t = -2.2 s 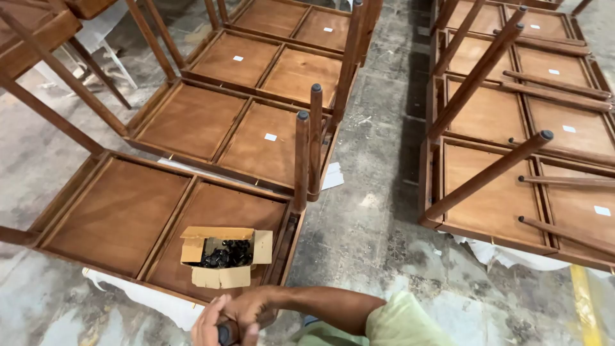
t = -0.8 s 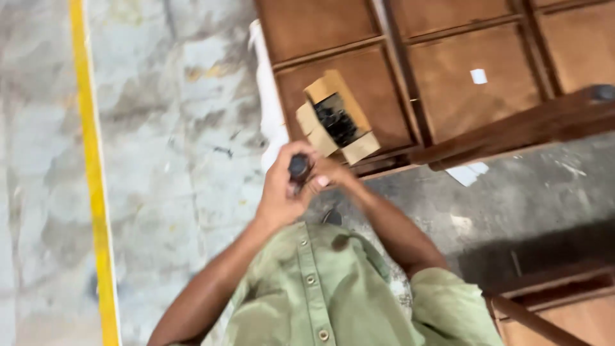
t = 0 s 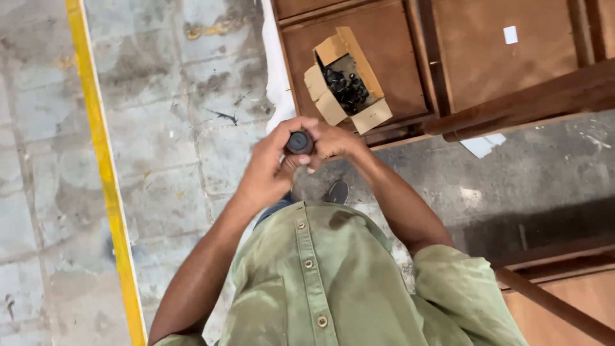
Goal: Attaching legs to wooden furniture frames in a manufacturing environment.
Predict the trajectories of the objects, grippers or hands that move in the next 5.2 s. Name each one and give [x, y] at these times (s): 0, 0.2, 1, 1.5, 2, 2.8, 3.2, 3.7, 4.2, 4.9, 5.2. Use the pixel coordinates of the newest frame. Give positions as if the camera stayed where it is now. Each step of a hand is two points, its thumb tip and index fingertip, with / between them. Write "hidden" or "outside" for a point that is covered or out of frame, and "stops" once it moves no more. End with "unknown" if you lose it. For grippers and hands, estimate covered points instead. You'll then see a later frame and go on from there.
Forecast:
brown wooden table leg with black cap: [299, 145] [306, 142] [331, 130] [327, 123] [316, 125] [317, 138] [321, 137] stops
left hand: [307, 155]/[310, 121] [319, 148]/[316, 122] [330, 143]/[345, 118] [355, 142]/[337, 92] [312, 141]/[325, 109] [338, 154]/[306, 125] [319, 157]/[326, 120] [345, 148]/[323, 120] [330, 151]/[329, 119] [326, 153]/[325, 124] [353, 153]/[321, 104]
right hand: [311, 173]/[290, 142] [300, 158]/[300, 130] [330, 161]/[321, 134] [319, 137]/[323, 143] [304, 145]/[320, 115] [326, 156]/[312, 130] [321, 156]/[325, 127] [319, 166]/[320, 125] [319, 154]/[343, 124] [322, 162]/[316, 124] [320, 153]/[325, 122]

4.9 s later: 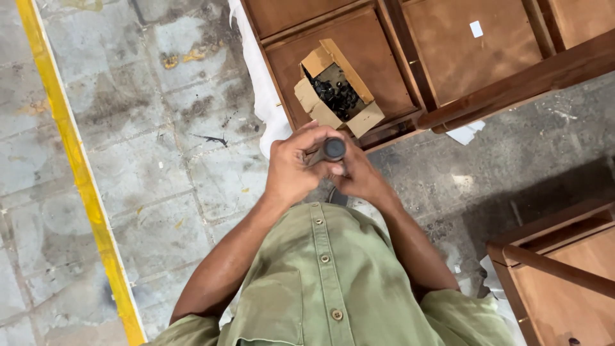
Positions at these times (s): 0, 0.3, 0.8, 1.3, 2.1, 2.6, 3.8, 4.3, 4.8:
brown wooden table leg with black cap: [330, 151] [331, 147] [330, 146] [333, 151] [333, 159] [334, 157] [338, 170] [339, 160] [339, 167]
left hand: [340, 165]/[337, 138] [366, 163]/[332, 120] [354, 163]/[335, 131] [364, 163]/[328, 134] [352, 175]/[345, 126] [362, 168]/[332, 140] [330, 183]/[355, 157] [358, 178]/[351, 135] [369, 183]/[345, 141]
right hand: [332, 173]/[324, 138] [330, 165]/[333, 136] [330, 170]/[323, 141] [332, 169]/[331, 149] [316, 173]/[323, 144] [322, 170]/[327, 147] [325, 181]/[327, 165] [324, 173]/[327, 157] [321, 173]/[324, 150]

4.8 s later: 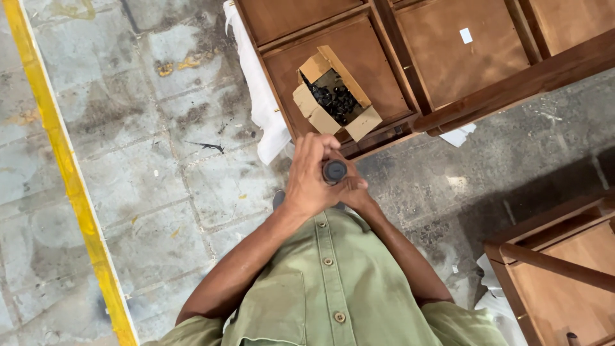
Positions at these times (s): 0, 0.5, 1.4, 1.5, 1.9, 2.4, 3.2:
brown wooden table leg with black cap: [332, 172] [327, 168] [342, 181] [343, 178] [352, 164] [355, 171] [234, 125]
left hand: [362, 185]/[336, 146] [345, 176]/[327, 154] [359, 194]/[335, 156] [343, 195]/[340, 157] [345, 187]/[339, 154] [341, 189]/[352, 161] [37, 4]/[58, 9]
right hand: [315, 178]/[317, 157] [322, 191]/[320, 162] [329, 192]/[328, 174] [327, 191]/[328, 173] [332, 182]/[335, 159] [339, 180]/[340, 162] [350, 209]/[354, 186]

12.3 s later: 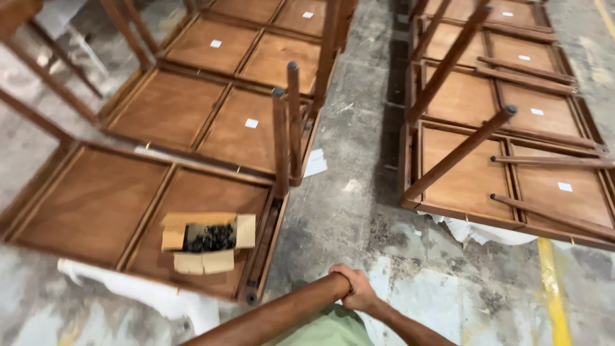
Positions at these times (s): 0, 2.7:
brown wooden table leg with black cap: [269, 317] [114, 227]
left hand: outside/[316, 345] [116, 213]/[97, 224]
right hand: [341, 295]/[329, 273] [213, 264]/[202, 248]

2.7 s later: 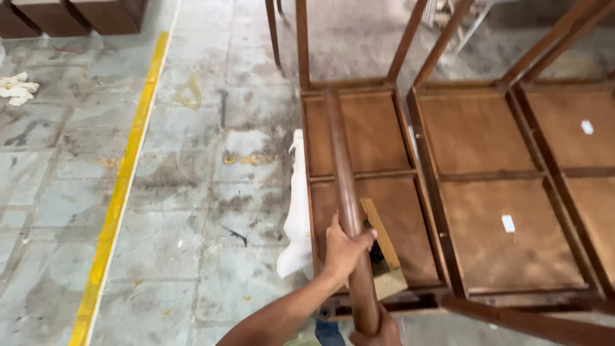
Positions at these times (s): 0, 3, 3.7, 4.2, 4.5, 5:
brown wooden table leg with black cap: [350, 211] [324, 205] [343, 202] stops
brown wooden table leg with black cap: [529, 325] [529, 325] [529, 325] [529, 325] [529, 325] [577, 279]
left hand: [370, 229]/[351, 211] outside [277, 326]/[275, 324] [316, 285]/[314, 280] [393, 283]/[393, 275] outside
right hand: [353, 321]/[362, 291] [324, 252]/[342, 242] outside [486, 330]/[512, 333] [539, 262]/[596, 276] [560, 271]/[569, 271]

